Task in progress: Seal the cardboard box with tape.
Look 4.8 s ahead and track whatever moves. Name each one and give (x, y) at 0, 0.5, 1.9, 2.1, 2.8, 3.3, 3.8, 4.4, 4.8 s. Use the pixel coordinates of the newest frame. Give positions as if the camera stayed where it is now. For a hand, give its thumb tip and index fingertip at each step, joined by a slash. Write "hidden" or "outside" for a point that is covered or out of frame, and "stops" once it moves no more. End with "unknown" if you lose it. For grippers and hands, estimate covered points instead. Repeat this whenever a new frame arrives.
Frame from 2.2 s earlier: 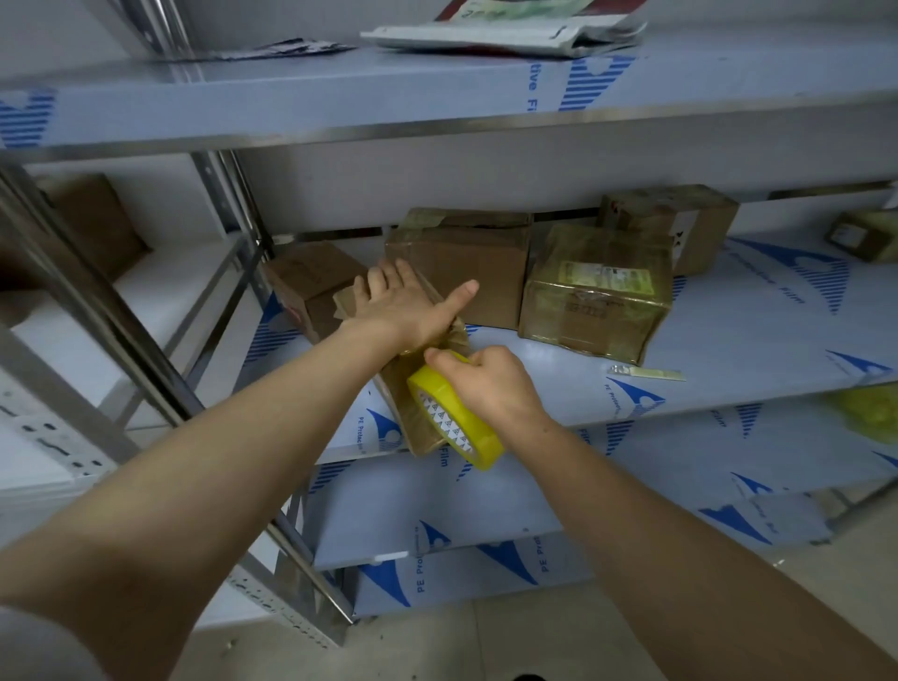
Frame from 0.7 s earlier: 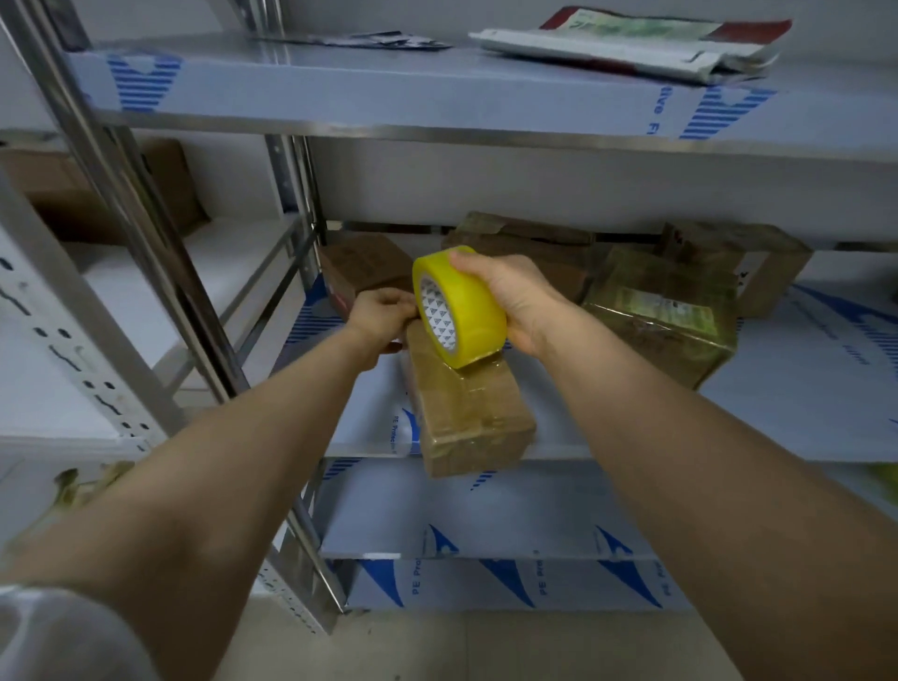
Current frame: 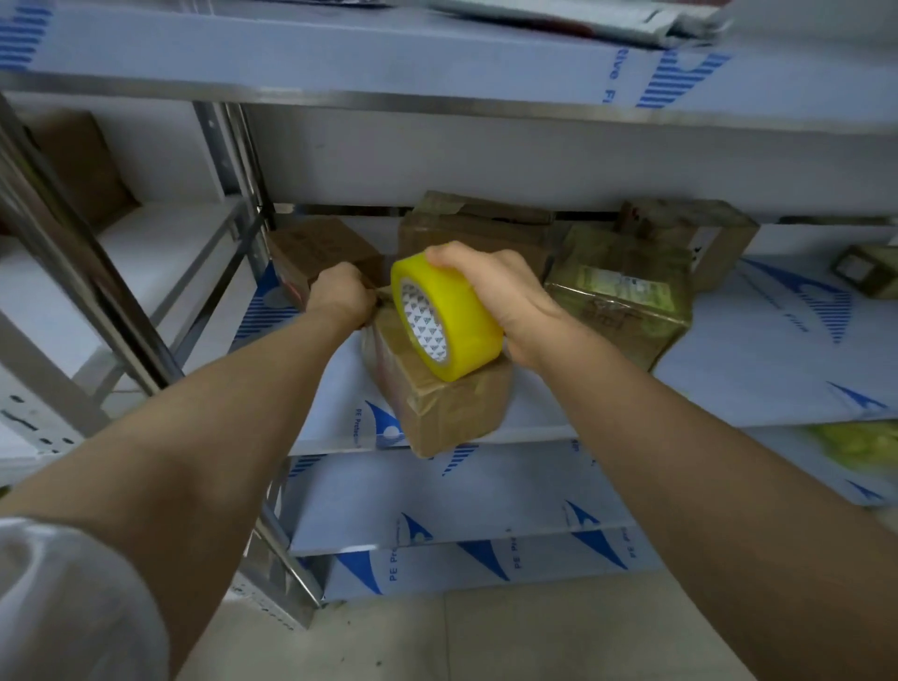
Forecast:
yellow tape roll: (445, 317) (528, 393) (520, 441) (512, 441) (501, 437) stops
cardboard box with red print and white label: (435, 382) (416, 358) (430, 363) (439, 368) (432, 375) (421, 374) (416, 361) (422, 365) (426, 372)
left hand: (369, 292)/(371, 306) (360, 289)/(359, 303) (397, 279)/(386, 288) (420, 271)/(395, 271) (405, 279)/(391, 251) (481, 311)/(431, 267) (524, 295)/(471, 333) (515, 323)/(471, 343) (478, 273)/(439, 304)
right hand: (417, 251)/(437, 280) (491, 312)/(505, 340) (484, 376)/(533, 412) (478, 377)/(521, 414) (479, 370)/(498, 405) (479, 367)/(495, 392) (479, 370)/(506, 405) (480, 366)/(500, 396) (481, 367)/(502, 395)

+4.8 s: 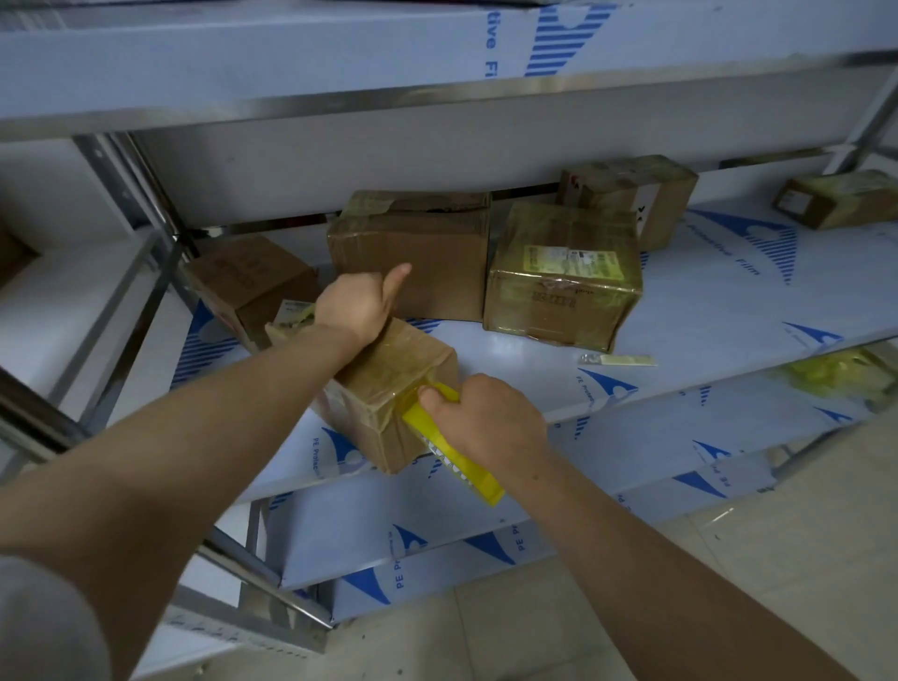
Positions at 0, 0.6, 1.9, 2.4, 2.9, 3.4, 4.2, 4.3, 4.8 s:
yellow tape roll: (453, 445) (453, 441) (408, 463) (414, 459) (408, 456) (407, 452) (415, 461) stops
cardboard box with red print and white label: (379, 386) (375, 388) (371, 346) stops
small utility knife: (617, 359) (617, 359) (617, 359) (617, 359) (617, 359) (608, 359) (432, 292) (363, 277) (350, 334)
left hand: (412, 275)/(379, 313) (399, 274)/(380, 304) (407, 381)/(389, 347) (401, 376)/(392, 341) (386, 402)/(405, 416) (393, 392)/(378, 404) (408, 395)/(405, 409) (409, 402)/(418, 412) (410, 399)/(396, 414)
right hand: (424, 380)/(455, 402) (422, 373)/(449, 401) (384, 409)/(389, 448) (403, 411)/(401, 428) (390, 408)/(405, 436) (637, 378)/(631, 365) (447, 311)/(437, 292) (394, 302)/(376, 274) (376, 337)/(364, 336)

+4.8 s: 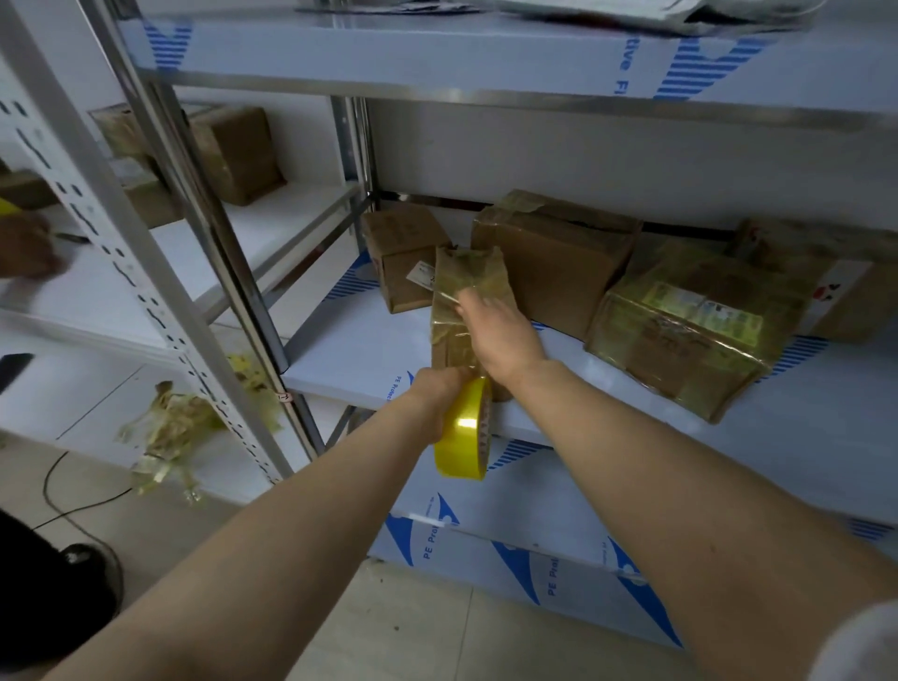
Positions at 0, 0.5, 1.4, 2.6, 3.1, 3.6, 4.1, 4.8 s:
yellow tape roll: (464, 427) (463, 443) (458, 438) (456, 439) (435, 450) (438, 444) (438, 446) (429, 444)
small utility knife: (452, 298) (457, 293) (497, 361) (476, 300) (454, 314) (453, 314) (452, 316) (576, 370)
left hand: (480, 371)/(465, 382) (474, 377)/(463, 383) (454, 376)/(451, 379) (456, 376)/(458, 378) (435, 386)/(436, 390) (439, 383)/(439, 386) (446, 376)/(442, 384) (439, 374)/(435, 387)
right hand: (471, 307)/(463, 304) (464, 300)/(466, 301) (500, 360)/(503, 373) (473, 350)/(477, 315) (468, 349)/(477, 304) (478, 333)/(470, 305) (473, 339)/(470, 303) (577, 363)/(600, 363)

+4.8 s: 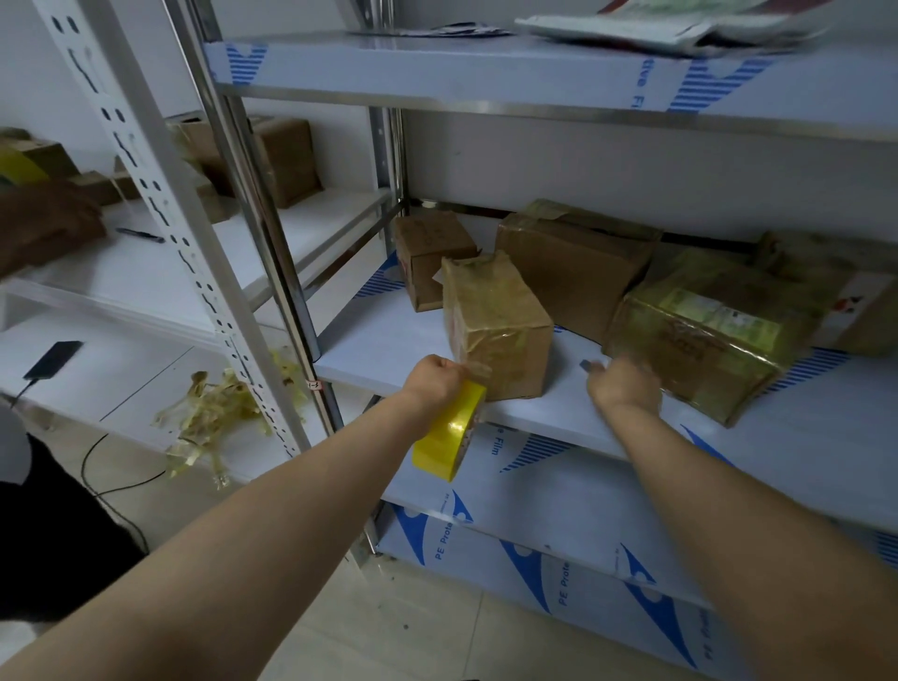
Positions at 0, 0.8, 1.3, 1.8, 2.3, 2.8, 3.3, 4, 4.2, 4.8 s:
yellow tape roll: (450, 428) (408, 409) (396, 380) (427, 361) (505, 359) (490, 361) (475, 359) (474, 369) stops
cardboard box with red print and white label: (497, 324) (494, 335) (527, 343) (539, 338) stops
left hand: (462, 364)/(458, 375) (415, 342)/(413, 355) (401, 333)/(399, 331) (419, 312)/(429, 322) (490, 269)/(463, 277) (475, 263)/(459, 264) (468, 270)/(454, 270) (479, 279)/(467, 284) (470, 276)/(445, 285) (514, 261)/(489, 296)
right hand: (594, 361)/(615, 363) (477, 324)/(517, 298) (538, 346)/(505, 302) (399, 420)/(406, 401) (482, 348)/(478, 355) (488, 306)/(477, 344) (470, 306)/(464, 342) (471, 327)/(464, 359) stops

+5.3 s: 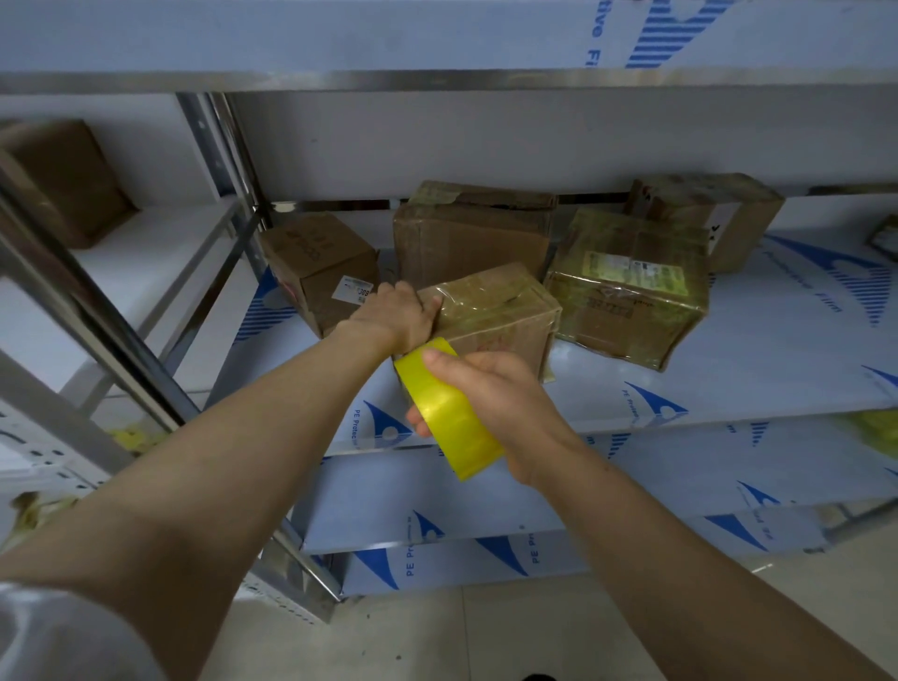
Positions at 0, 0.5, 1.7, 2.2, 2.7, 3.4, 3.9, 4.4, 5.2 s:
yellow tape roll: (449, 409) (452, 425) (459, 418) (455, 355) (385, 307) (390, 308) (454, 356) (490, 410) (493, 454)
cardboard box with red print and white label: (484, 330) (482, 337) (482, 335) (497, 348) (456, 373) (462, 376) (468, 380) (468, 352) (492, 356)
left hand: (437, 291)/(406, 291) (441, 278)/(408, 305) (447, 284)/(428, 295) (411, 325)/(419, 356) (371, 348)/(381, 328) (397, 371)/(383, 333) (398, 368)/(393, 322) (399, 363)/(400, 316) (467, 319)/(416, 298)
right hand: (424, 356)/(418, 390) (439, 385)/(428, 408) (451, 391)/(445, 406) (445, 324)/(434, 346) (364, 235)/(378, 283) (373, 269)/(380, 292) (396, 279)/(431, 318) (443, 351)/(466, 386) (481, 412)/(481, 435)

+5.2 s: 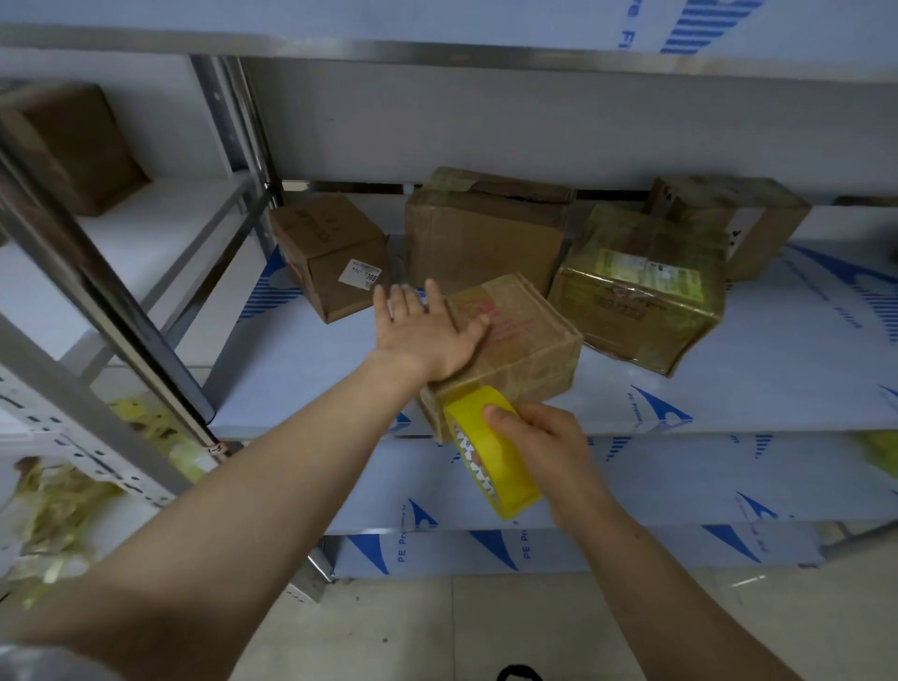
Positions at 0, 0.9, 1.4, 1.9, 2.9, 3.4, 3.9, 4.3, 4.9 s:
yellow tape roll: (492, 451) (494, 447) (495, 445) (501, 363) (422, 259) (470, 367) (489, 438) (491, 431) (491, 427)
cardboard box with red print and white label: (498, 351) (502, 349) (477, 347) (480, 346) (497, 353) (491, 328) (497, 345) (503, 345) (494, 340)
left hand: (474, 311)/(424, 286) (524, 327)/(449, 290) (461, 297)/(422, 303) (400, 316)/(417, 343) (397, 301)/(416, 320) (378, 299)/(398, 313) (388, 301)/(404, 310) (494, 284)/(449, 279) (491, 281)/(437, 266)
right hand: (484, 408)/(481, 431) (488, 400)/(487, 427) (493, 404)/(492, 434) (488, 333)/(476, 340) (406, 245)/(403, 257) (462, 289)/(458, 339) (483, 409)/(475, 430) (490, 403)/(479, 433) (483, 399)/(487, 437)

